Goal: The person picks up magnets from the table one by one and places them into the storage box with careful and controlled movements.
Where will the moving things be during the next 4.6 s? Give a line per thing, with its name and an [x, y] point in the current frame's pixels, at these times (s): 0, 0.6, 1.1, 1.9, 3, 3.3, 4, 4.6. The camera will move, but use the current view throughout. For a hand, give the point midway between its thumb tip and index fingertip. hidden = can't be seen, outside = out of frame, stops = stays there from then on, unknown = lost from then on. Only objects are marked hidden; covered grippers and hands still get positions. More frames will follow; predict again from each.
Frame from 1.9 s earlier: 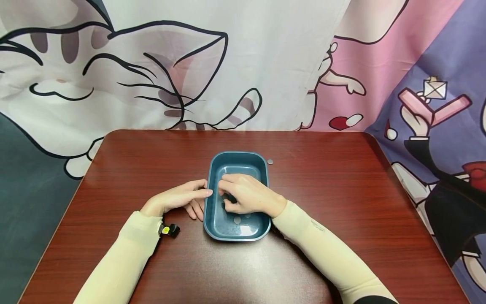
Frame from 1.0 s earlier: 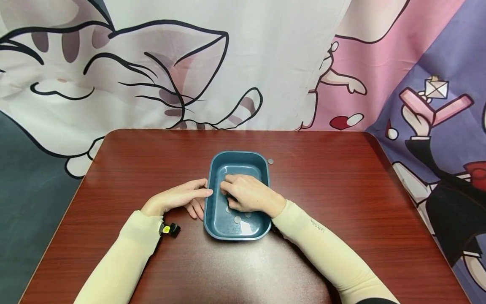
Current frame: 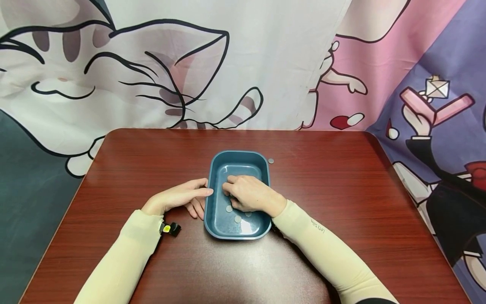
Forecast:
right hand: [230, 198] [230, 198] [230, 199] [229, 195] [226, 196] [230, 192] [245, 180] [261, 160]

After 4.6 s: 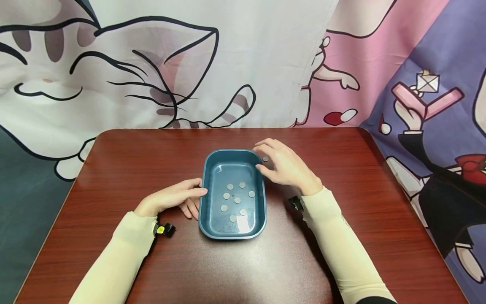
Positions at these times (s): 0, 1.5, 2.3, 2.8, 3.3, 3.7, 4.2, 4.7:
small round silver magnet: [265, 159] hidden hidden hidden [270, 172] [268, 168] [259, 168] [244, 184]
right hand: [254, 159] [264, 162] [272, 175] [271, 179] [270, 174] [269, 170] [260, 169] [244, 185]

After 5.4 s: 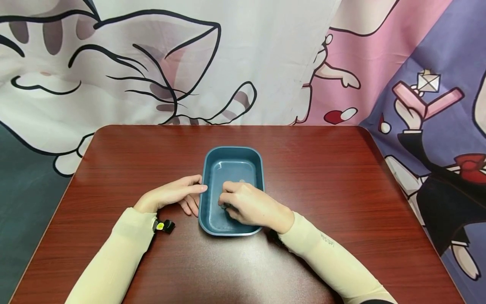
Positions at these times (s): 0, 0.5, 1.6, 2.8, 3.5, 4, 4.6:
small round silver magnet: [222, 207] [217, 218] [218, 220] hidden hidden [221, 223] [221, 223]
right hand: [225, 208] [218, 220] [220, 223] [221, 226] [220, 227] [222, 221] [246, 197]

